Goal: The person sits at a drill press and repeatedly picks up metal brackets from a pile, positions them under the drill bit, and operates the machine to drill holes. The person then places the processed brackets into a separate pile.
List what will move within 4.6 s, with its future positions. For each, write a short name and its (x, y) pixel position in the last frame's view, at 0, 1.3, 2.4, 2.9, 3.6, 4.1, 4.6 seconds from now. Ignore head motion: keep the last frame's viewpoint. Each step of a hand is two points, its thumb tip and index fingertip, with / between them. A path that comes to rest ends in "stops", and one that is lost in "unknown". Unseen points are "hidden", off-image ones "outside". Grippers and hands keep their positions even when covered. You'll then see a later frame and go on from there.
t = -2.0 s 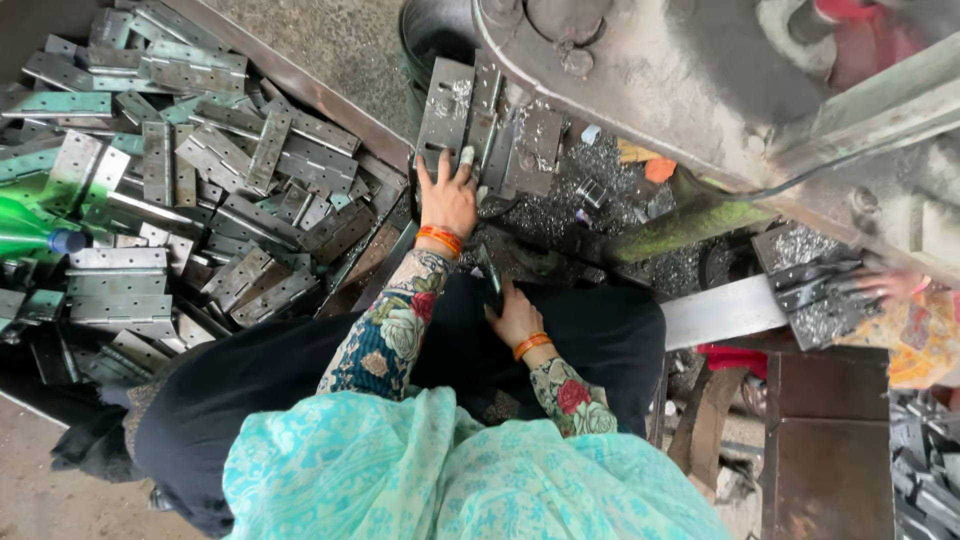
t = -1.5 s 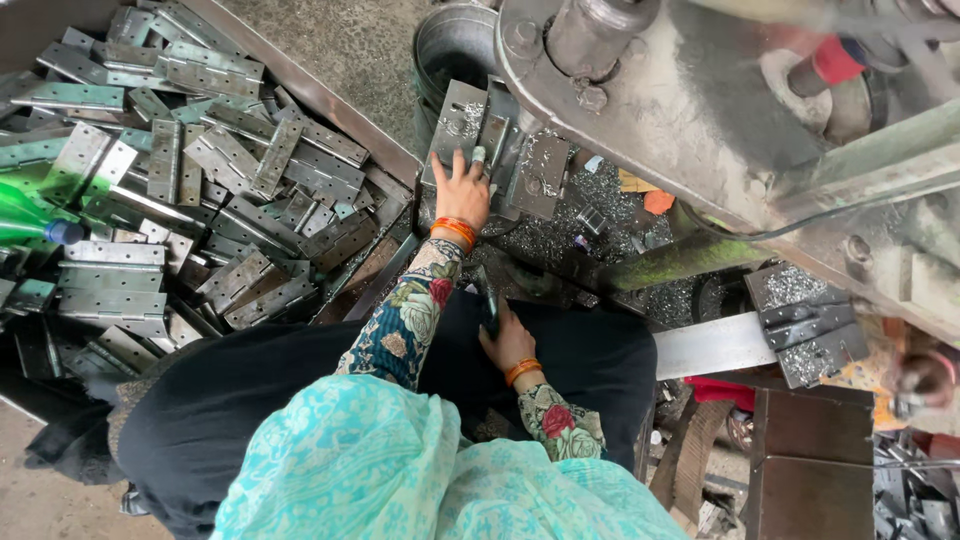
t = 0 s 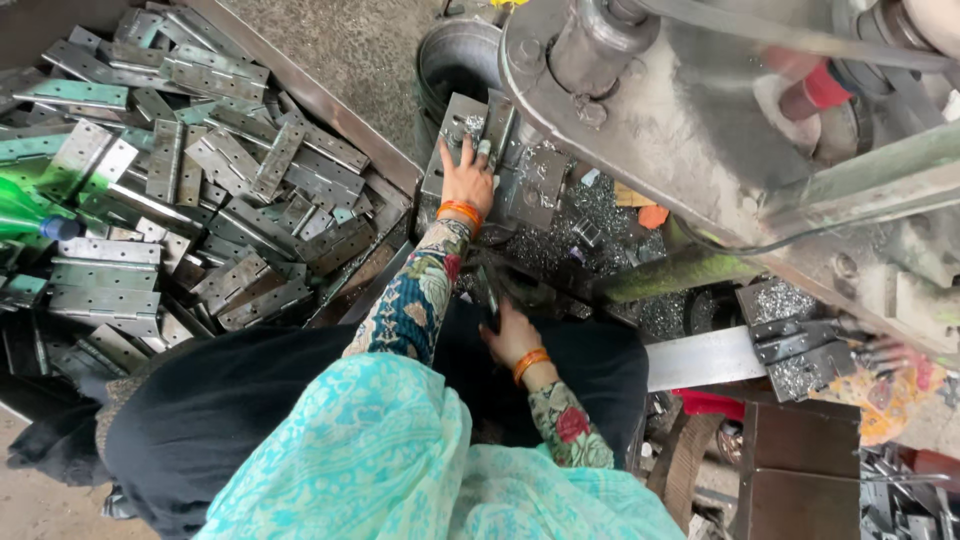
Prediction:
steel hinge: (497, 135) (516, 191) (491, 165) (485, 148) (502, 141) (499, 136) (496, 131)
left hand: (488, 178)/(485, 165) (457, 182)/(456, 153) (477, 205)/(477, 193) (478, 199)/(477, 188) (486, 196)/(486, 183) (486, 197)/(485, 185) (490, 189)/(484, 179)
right hand: (480, 326)/(500, 296) (543, 220)/(550, 205) (477, 322)/(500, 285) (473, 323)/(493, 293) (483, 321)/(500, 288) (472, 332)/(494, 291) (491, 312)/(506, 283)

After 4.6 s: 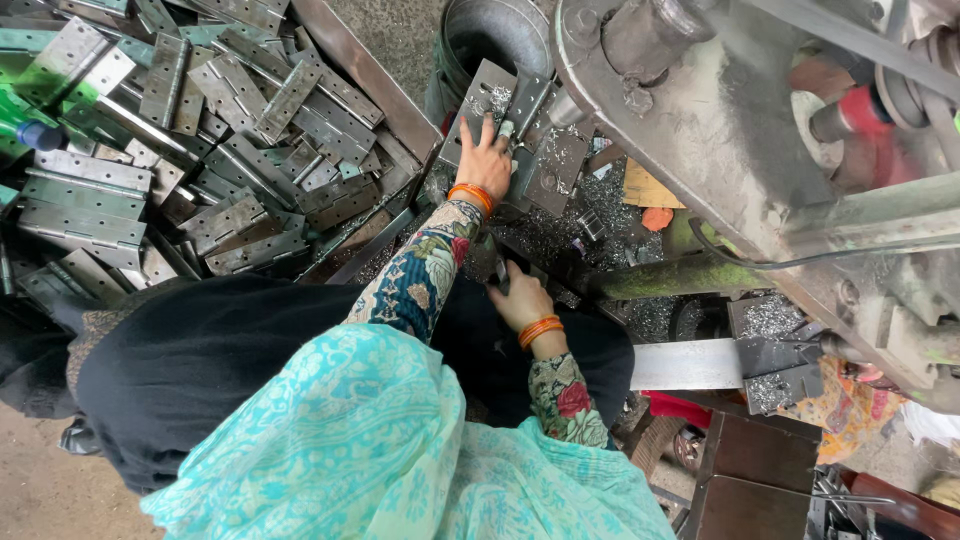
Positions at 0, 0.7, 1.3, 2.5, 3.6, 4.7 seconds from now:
steel hinge: (290, 96) (290, 96) (294, 83) (515, 163) (527, 124) (527, 113)
bent metal lever handle: (498, 267) (496, 256) (497, 258) (501, 256) (488, 282) (484, 283)
left hand: (508, 167)/(503, 156) (374, 137)/(365, 119) (298, 130)/(276, 104) (505, 207)/(493, 171) (503, 171)/(502, 161) (509, 162)/(510, 152)
right hand: (491, 292)/(510, 265) (493, 281)/(507, 260) (495, 285)/(507, 257) (494, 282)/(512, 252) (476, 304)/(503, 272) (475, 303)/(499, 273)

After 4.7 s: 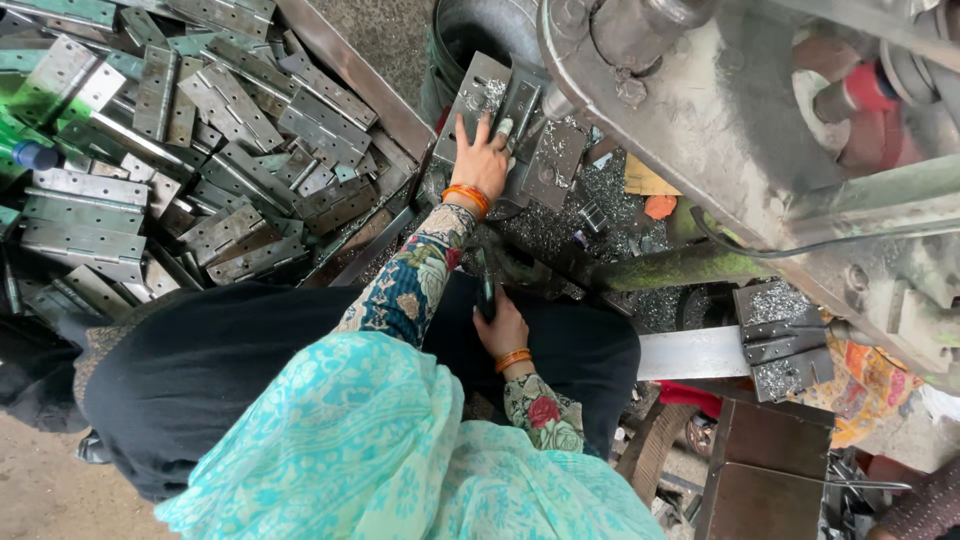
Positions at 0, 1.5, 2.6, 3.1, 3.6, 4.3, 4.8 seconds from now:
steel hinge: (519, 114) (524, 108) (516, 189) (504, 177) (509, 153) (514, 139) (520, 114)
bent metal lever handle: (485, 285) (492, 277) (511, 289) (511, 289) (491, 276) (485, 287) (485, 289)
left hand: (505, 163)/(505, 153) (501, 156)/(501, 142) (479, 169)/(470, 161) (482, 187)/(478, 157) (493, 196)/(487, 179) (494, 178)/(489, 166) (508, 166)/(506, 157)
right hand: (477, 305)/(498, 274) (482, 305)/(504, 273) (538, 220)/(549, 200) (509, 221)/(512, 197) (476, 310)/(504, 272) (472, 317)/(498, 285) (473, 309)/(496, 279)

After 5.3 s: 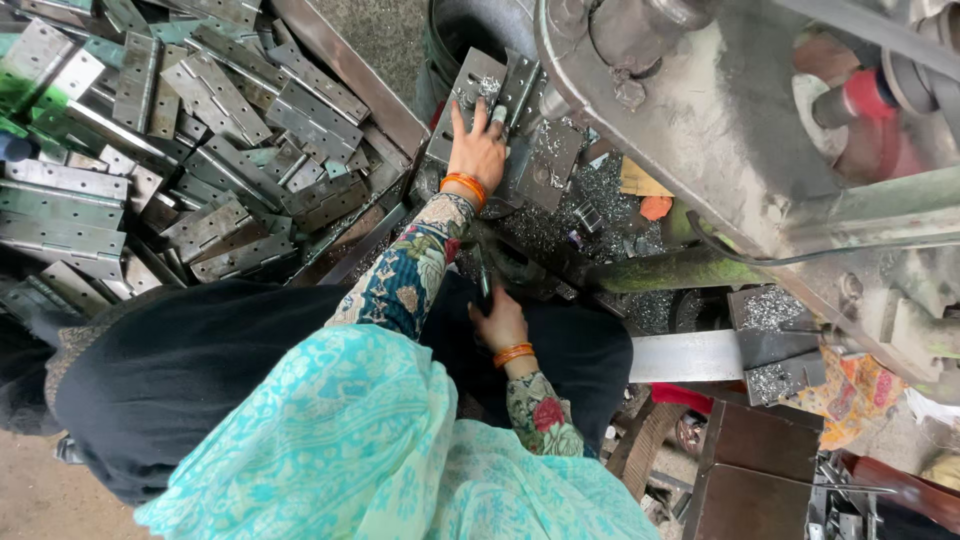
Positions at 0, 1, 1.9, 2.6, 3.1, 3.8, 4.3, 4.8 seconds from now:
steel hinge: (327, 199) hidden (296, 165) (292, 166) (304, 110) (518, 154) (507, 128) (507, 127)
bent metal lever handle: (483, 279) (485, 252) (489, 248) (486, 252) (488, 253) (493, 253) (491, 246) (484, 263)
left hand: (501, 152)/(501, 136) (324, 177)/(314, 155) (315, 194)/(310, 170) (313, 203)/(305, 178) (334, 149)/(327, 118) (491, 214)/(500, 198) (485, 186)/(494, 174) (491, 180)/(484, 171)
right hand: (471, 305)/(495, 274) (480, 278)/(501, 245) (485, 278)/(504, 245) (485, 280)/(505, 246) (481, 281)/(502, 245) (483, 281)/(507, 245) (481, 279)/(507, 243) (475, 298)/(503, 264)

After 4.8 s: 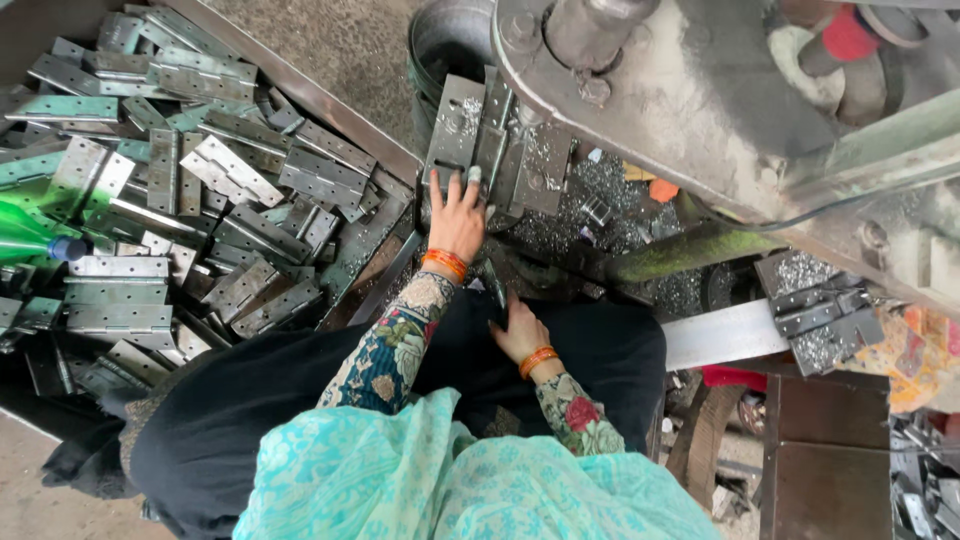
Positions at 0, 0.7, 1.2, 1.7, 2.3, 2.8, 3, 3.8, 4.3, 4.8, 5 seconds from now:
steel hinge: (489, 159) (487, 139) (491, 127) (498, 114) (475, 185) (479, 209) (504, 211) (483, 170) (482, 163) (478, 138) (489, 130)
bent metal lever handle: (494, 288) (496, 279) (489, 297) (487, 300) (495, 277) (507, 281) (516, 298) (497, 271) (492, 287) (483, 286) (492, 277)
left hand: (485, 208)/(477, 200) (480, 180)/(481, 168) (490, 184)/(486, 173) (486, 167)/(482, 155) (471, 234)/(469, 220) (463, 225)/(466, 210) (469, 210)/(468, 200) (479, 219)/(468, 197) (468, 203)/(467, 193) (475, 189)/(471, 178) (482, 180)/(480, 170)
right hand: (491, 324)/(513, 285) (492, 306)/(509, 272) (485, 324)/(505, 288) (478, 326)/(498, 290) (489, 302)/(509, 268) (503, 274)/(515, 249) (528, 227)/(543, 201) (497, 287)/(510, 249) (487, 316)/(505, 275) (480, 318)/(499, 280) (490, 306)/(505, 273)

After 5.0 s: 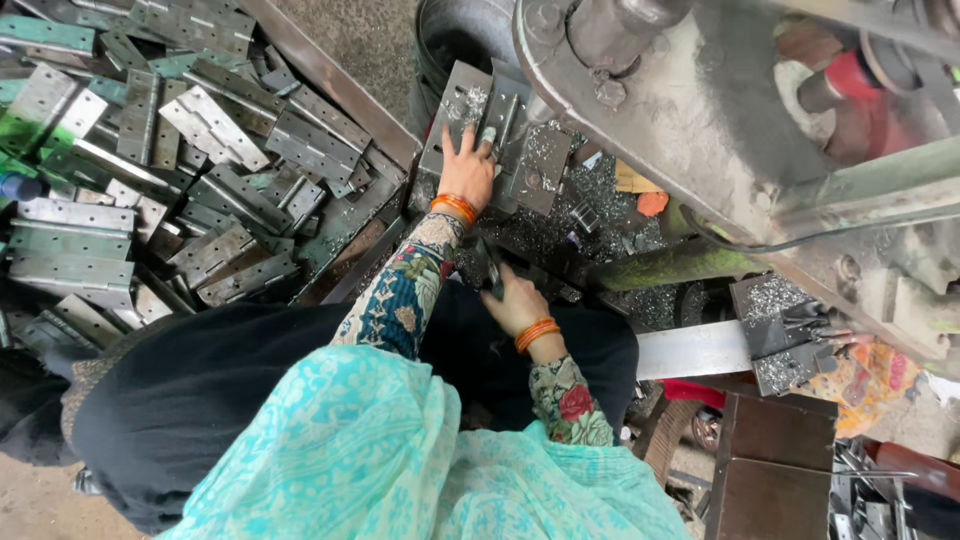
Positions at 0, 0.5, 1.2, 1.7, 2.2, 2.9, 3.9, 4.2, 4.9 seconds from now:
steel hinge: (242, 201) (242, 201) (242, 201) (234, 196) (302, 121) (499, 179) (499, 151) (504, 137) (505, 135)
bent metal lever handle: (490, 270) (491, 281) (482, 285) (479, 273) (484, 271) (495, 259) (488, 283) (491, 270) (485, 290)
left hand: (490, 172)/(488, 162) (490, 175)/(489, 157) (438, 164)/(432, 149) (258, 191)/(263, 190) (295, 154)/(306, 119) (480, 226)/(479, 185) (482, 195)/(474, 186) (483, 183)/(481, 177) (490, 174)/(490, 166)
right hand: (485, 298)/(503, 267) (482, 304)/(503, 270) (476, 310)/(494, 276) (477, 298)/(492, 264) (482, 297)/(496, 263) (483, 293)/(501, 266) (475, 315)/(502, 276) (486, 300)/(506, 267) (478, 319)/(500, 281)

